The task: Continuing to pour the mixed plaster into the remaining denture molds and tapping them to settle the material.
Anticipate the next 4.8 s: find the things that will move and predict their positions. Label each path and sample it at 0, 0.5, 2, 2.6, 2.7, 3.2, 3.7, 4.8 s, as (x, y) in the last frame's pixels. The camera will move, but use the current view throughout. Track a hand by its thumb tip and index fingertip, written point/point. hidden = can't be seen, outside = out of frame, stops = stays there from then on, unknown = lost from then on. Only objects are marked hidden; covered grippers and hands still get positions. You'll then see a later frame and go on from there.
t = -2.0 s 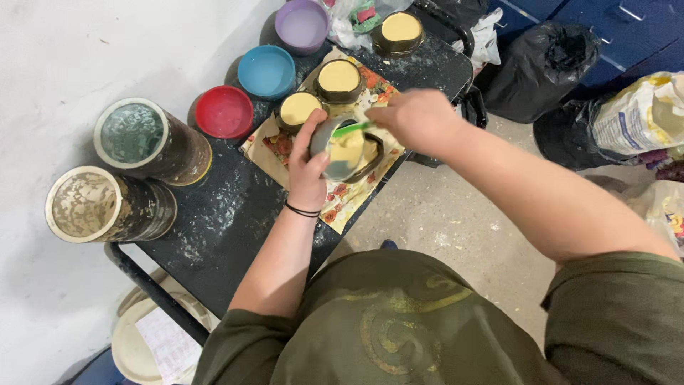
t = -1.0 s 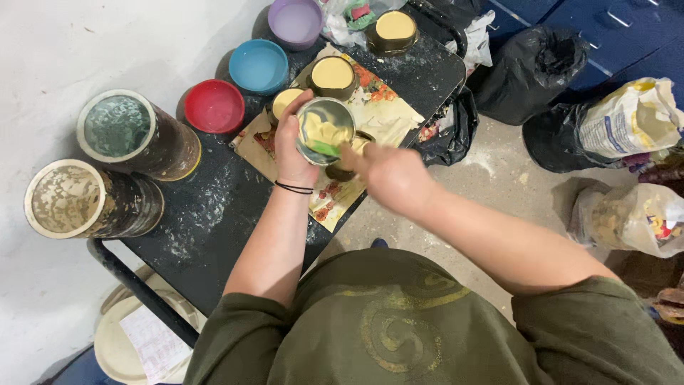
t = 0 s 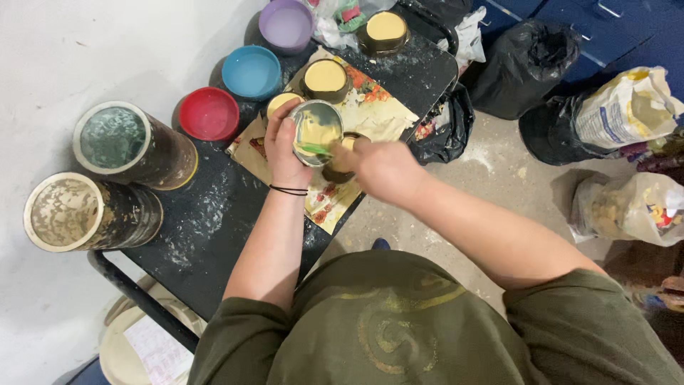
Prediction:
gray-blue mixing bowl: (315, 133) (322, 134) (278, 139) (289, 138) (289, 137) (325, 134) (311, 139) (275, 145)
green plastic spatula: (321, 150) (337, 116) (361, 151) (371, 141) (375, 137) (340, 133) (360, 149) (365, 148)
left hand: (289, 119)/(295, 103) (310, 118)/(305, 103) (243, 132)/(249, 123) (257, 126)/(261, 116) (258, 127)/(262, 114) (294, 113)/(306, 115) (283, 120)/(294, 113) (224, 142)/(250, 125)
right hand: (358, 162)/(344, 150) (361, 120)/(352, 107) (374, 145)/(367, 147) (391, 136)/(382, 135) (396, 136)/(388, 132) (368, 137)/(355, 131) (372, 151)/(367, 149) (380, 155)/(370, 147)

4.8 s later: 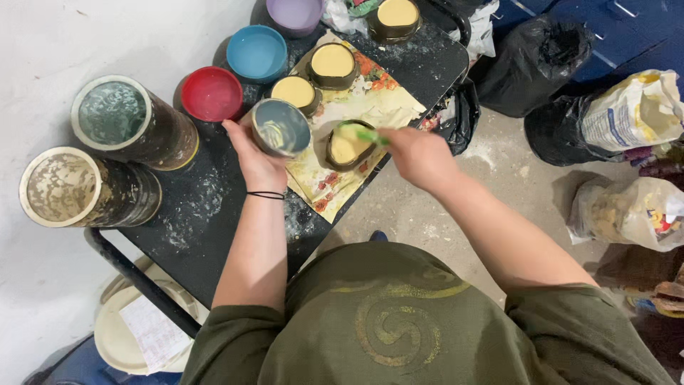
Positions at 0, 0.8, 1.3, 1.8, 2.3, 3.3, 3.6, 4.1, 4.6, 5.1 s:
gray-blue mixing bowl: (280, 128) (332, 139) (326, 119) (328, 121) (331, 122) (309, 122) (321, 124) (300, 120) (309, 131) (272, 147)
green plastic spatula: (372, 136) (336, 110) (325, 141) (338, 126) (352, 104) (368, 130) (354, 116) (345, 143) (346, 128) (318, 149)
left hand: (228, 121)/(255, 106) (326, 117)/(331, 109) (303, 96)/(315, 83) (317, 103)/(318, 84) (331, 112)/(320, 85) (283, 96)/(293, 97) (324, 111)/(307, 92) (286, 115)/(271, 101) (281, 115)/(285, 113) (236, 142)/(248, 131)
right hand: (386, 144)/(376, 135) (372, 107)/(359, 101) (360, 164)/(345, 148) (370, 150)/(357, 130) (396, 111)/(378, 92) (396, 132)/(376, 126) (383, 129)/(373, 115) (371, 161)/(355, 161) (378, 135)/(361, 125) (327, 177)/(323, 169)

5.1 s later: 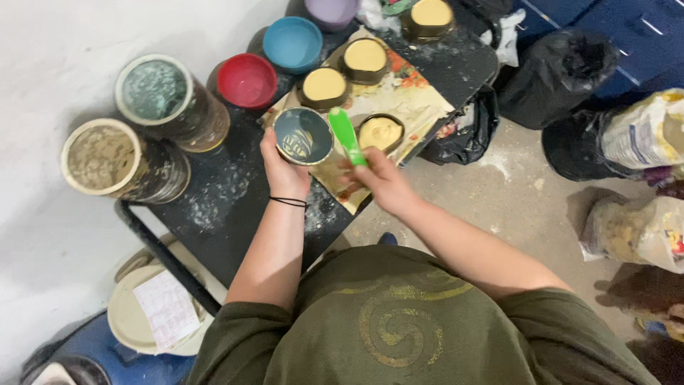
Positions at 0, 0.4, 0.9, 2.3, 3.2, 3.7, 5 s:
gray-blue mixing bowl: (302, 136) (258, 155) stops
green plastic spatula: (348, 140) (285, 122) (252, 146) (261, 146) stops
left hand: (270, 127)/(281, 119) (245, 171)/(236, 160) (241, 176)/(224, 172) (354, 131)/(349, 133) (353, 135)/(346, 136) stops
right hand: (357, 167)/(353, 159) (290, 150)/(296, 145) (277, 163)/(267, 144) (397, 127)/(398, 127) (401, 129)/(400, 131) (407, 135)/(405, 137) (397, 131)/(398, 134)

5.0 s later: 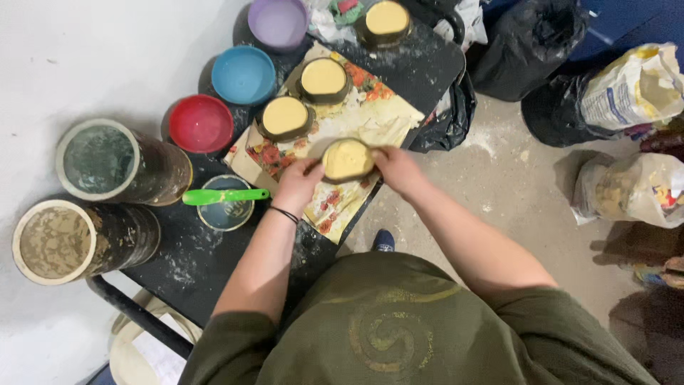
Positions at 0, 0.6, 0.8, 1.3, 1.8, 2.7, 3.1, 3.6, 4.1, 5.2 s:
right hand: (365, 159)/(368, 157) (376, 152)/(375, 150) (374, 152)/(375, 150) (377, 150)/(382, 149) (376, 150)/(377, 148) (375, 147)/(376, 145) (372, 148)/(374, 147) (376, 146)/(378, 145) (375, 145)/(379, 144) (382, 142)/(382, 142)

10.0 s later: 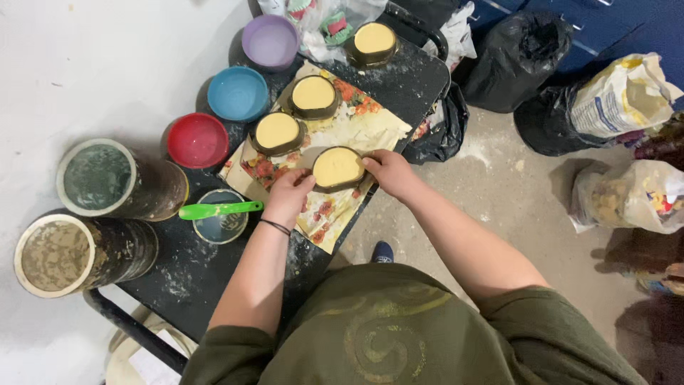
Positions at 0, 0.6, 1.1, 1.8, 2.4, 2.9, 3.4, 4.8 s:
left hand: (313, 176)/(307, 174) (317, 179)/(310, 173) (316, 176)/(310, 172) (314, 180)/(310, 176) (315, 178)/(307, 174) (311, 180)/(302, 177) (259, 225)/(242, 211) (258, 231)/(217, 178)
right hand: (365, 156)/(367, 155) (364, 157)/(368, 155) (364, 156)/(368, 155) (367, 154)/(370, 153) (362, 158)/(368, 157) (361, 161)/(365, 162) (305, 148)/(335, 152) (352, 205)/(327, 205)

